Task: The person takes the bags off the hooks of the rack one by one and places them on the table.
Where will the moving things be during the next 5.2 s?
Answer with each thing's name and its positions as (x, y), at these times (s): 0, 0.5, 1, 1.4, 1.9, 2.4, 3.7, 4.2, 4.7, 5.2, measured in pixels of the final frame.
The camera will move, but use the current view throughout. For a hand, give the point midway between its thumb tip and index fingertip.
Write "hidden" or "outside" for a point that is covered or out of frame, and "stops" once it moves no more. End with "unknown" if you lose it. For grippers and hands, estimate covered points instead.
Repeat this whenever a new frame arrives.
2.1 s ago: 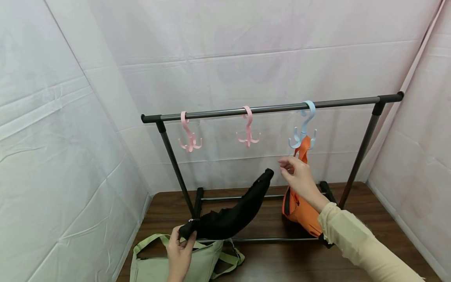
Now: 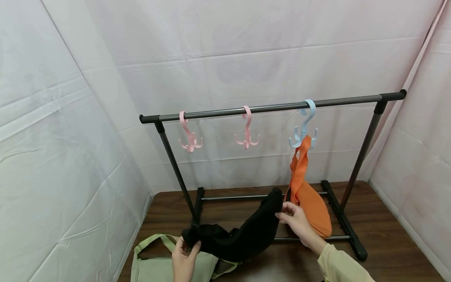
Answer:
black shoulder bag: (242, 238) (249, 258) (258, 264) (260, 265) (261, 264) (264, 265) stops
left hand: (195, 233) (203, 245) (213, 253) (216, 255) (219, 254) (220, 253) (218, 242) (233, 202) (259, 182) (284, 153)
right hand: (269, 209) (282, 229) (292, 247) (295, 251) (296, 250) (297, 250) (307, 241) (310, 222) (304, 211) (299, 203)

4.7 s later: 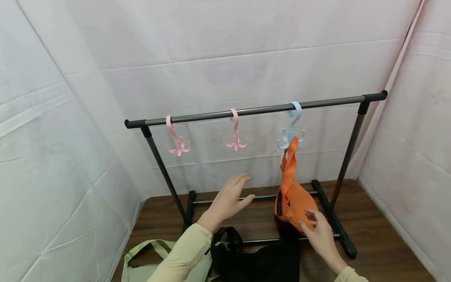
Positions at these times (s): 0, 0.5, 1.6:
left hand: (249, 185) (271, 154) (292, 111)
right hand: (294, 211) (289, 203) (289, 195)

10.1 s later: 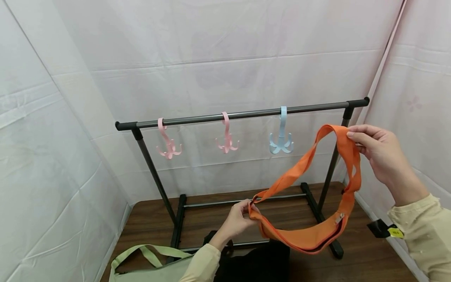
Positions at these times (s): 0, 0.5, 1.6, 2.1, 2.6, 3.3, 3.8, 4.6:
orange crescent bag: (304, 236) (297, 232) (287, 238) (268, 246) (264, 221) (260, 218) (264, 220) (291, 231)
left hand: (254, 213) (247, 204) (242, 200) (238, 202) (229, 189) (223, 184) (217, 190) (238, 205)
right hand: (335, 133) (327, 140) (306, 167) (314, 187) (317, 229) (283, 223) (286, 217) (318, 220)

